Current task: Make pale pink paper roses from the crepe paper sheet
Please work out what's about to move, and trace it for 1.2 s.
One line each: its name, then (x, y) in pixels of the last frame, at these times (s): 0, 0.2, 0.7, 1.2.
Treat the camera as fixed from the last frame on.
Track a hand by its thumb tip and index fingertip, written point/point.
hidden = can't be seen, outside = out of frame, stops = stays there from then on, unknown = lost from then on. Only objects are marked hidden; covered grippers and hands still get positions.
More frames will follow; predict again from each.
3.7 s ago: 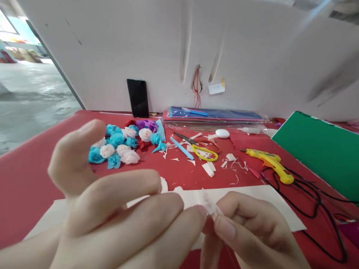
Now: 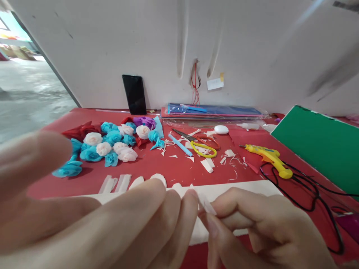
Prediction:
pale pink paper rosebud on a wire stem: (206, 205) (206, 205) (208, 200) (209, 193)
right hand: (202, 210)/(208, 251) (206, 214)/(198, 243) unknown

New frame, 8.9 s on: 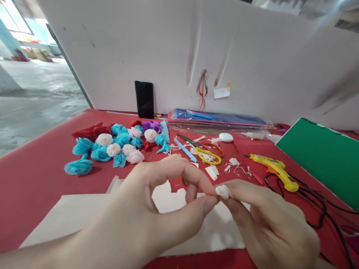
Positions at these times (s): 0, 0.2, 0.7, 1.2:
pale pink paper rosebud on a wire stem: (223, 192) (222, 194) (219, 197) (218, 197)
left hand: (208, 190)/(210, 200) (207, 191)/(209, 203) (207, 197)/(207, 209) (215, 196)/(209, 206)
right hand: (217, 197)/(212, 200) (220, 199)/(209, 201) (225, 198)/(207, 201) (209, 206)/(207, 224)

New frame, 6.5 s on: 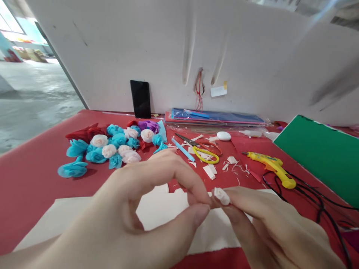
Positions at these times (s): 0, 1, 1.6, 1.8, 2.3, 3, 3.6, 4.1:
pale pink paper rosebud on a wire stem: (222, 197) (216, 205) (211, 198) (213, 202) (213, 206) (214, 208) (213, 208) (212, 205)
right hand: (222, 207)/(209, 203) (218, 209)/(210, 212) (200, 208)/(196, 217) (199, 209)/(197, 209) (203, 214)/(200, 216) (212, 214)/(204, 212) (207, 216)/(201, 227) (204, 212)/(191, 222)

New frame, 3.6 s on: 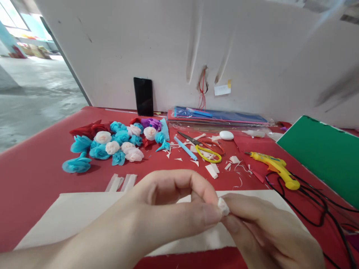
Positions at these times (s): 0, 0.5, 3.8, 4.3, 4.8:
pale pink paper rosebud on a wire stem: (223, 207) (222, 204) (217, 219) (215, 220) (228, 201)
left hand: (227, 209)/(218, 217) (215, 204)/(213, 211) (190, 198)/(209, 218) (184, 207)/(188, 230) (211, 194)/(224, 209)
right hand: (217, 215)/(210, 225) (213, 211)/(202, 220) unknown

